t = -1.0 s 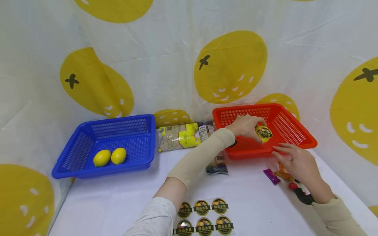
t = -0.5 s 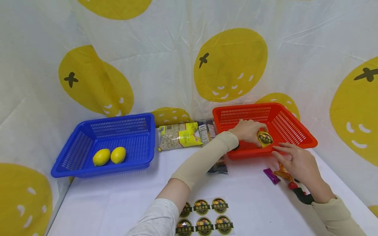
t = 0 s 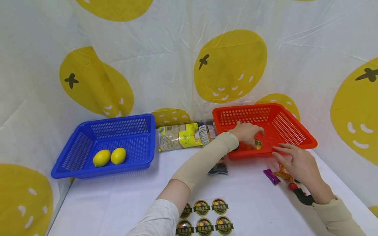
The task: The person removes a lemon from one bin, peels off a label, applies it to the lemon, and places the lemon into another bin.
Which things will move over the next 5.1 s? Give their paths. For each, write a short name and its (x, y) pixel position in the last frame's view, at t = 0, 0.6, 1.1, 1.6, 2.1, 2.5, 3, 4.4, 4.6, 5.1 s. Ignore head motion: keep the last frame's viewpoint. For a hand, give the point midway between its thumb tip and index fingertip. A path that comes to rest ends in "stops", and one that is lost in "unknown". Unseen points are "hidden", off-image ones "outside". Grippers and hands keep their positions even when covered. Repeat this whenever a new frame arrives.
yellow lemon with round sticker: (255, 144) (247, 140) (240, 138) stops
left hand: (266, 143) (268, 142) (275, 133) (264, 133) (222, 137) (181, 143) (138, 147) (120, 149) (122, 149) (124, 153)
right hand: (279, 153) (279, 152) (279, 152) (278, 152) (262, 146) (237, 146) (193, 151) (152, 153) stops

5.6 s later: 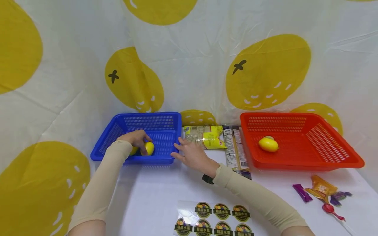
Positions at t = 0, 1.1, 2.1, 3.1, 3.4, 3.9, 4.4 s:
yellow lemon: (148, 149) (148, 148) (154, 139) (189, 155) (197, 159) (204, 162) (206, 166)
left hand: (153, 149) (154, 148) (160, 139) (194, 155) (204, 159) (210, 161) (210, 166)
right hand: (176, 150) (176, 150) (178, 151) (198, 155) (203, 159) (207, 163) (209, 166)

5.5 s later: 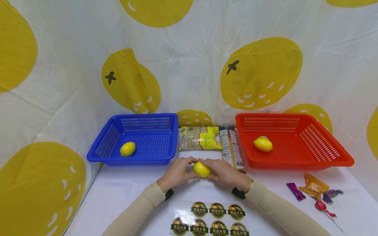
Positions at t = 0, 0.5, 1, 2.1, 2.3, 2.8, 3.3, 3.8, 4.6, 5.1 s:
yellow lemon: (202, 169) (202, 168) (202, 168) (203, 158) stops
left hand: (203, 170) (203, 171) (203, 171) (200, 172) (198, 176) (199, 194) (200, 205) stops
right hand: (206, 170) (207, 170) (207, 170) (214, 169) (217, 174) (214, 196) (213, 208) stops

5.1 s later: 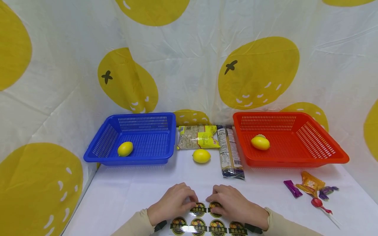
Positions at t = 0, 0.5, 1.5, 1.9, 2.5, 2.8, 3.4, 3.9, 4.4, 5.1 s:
round black and gold sticker: (198, 209) (198, 210) (198, 209) (197, 204) (195, 191) (194, 185) (196, 181) (195, 180) (194, 179) (194, 175)
left hand: (200, 206) (201, 207) (200, 207) (198, 202) (196, 190) (195, 183) (197, 179) (196, 178) (195, 177) (195, 173)
right hand: (211, 209) (211, 210) (212, 210) (212, 209) (213, 189) (212, 175) (206, 156) (205, 159) (203, 157) (202, 162)

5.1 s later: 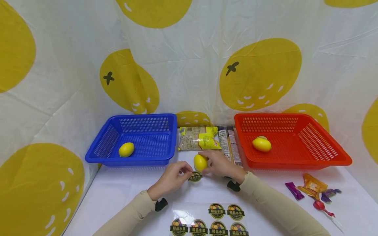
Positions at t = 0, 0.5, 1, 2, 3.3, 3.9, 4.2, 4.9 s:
yellow lemon: (200, 163) (201, 166) (201, 167) (202, 167) (202, 167) (202, 169) stops
round black and gold sticker: (195, 176) (198, 172) (199, 166) (200, 165) (201, 164) (202, 162) stops
left hand: (196, 175) (198, 169) (199, 163) (202, 162) (202, 161) (203, 162) (204, 163) (205, 165)

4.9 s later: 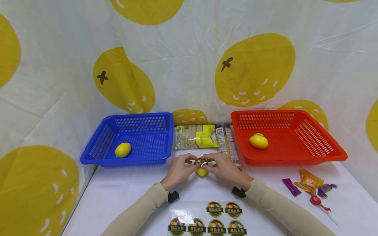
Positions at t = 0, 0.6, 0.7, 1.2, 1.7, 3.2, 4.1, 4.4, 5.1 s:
yellow lemon: (201, 168) (201, 169) (201, 169) (202, 168) (200, 167) (205, 160) (232, 146) (245, 140) (268, 137)
round black and gold sticker: (201, 162) (201, 162) (201, 162) (201, 162) (199, 162) (205, 156) (232, 142) (246, 136) (270, 133)
left hand: (203, 163) (203, 164) (203, 164) (203, 165) (206, 166) (211, 160) (239, 147) (252, 140) (276, 138)
right hand: (204, 164) (204, 164) (204, 164) (204, 164) (205, 164) (241, 155) (297, 156) (299, 161) (299, 163)

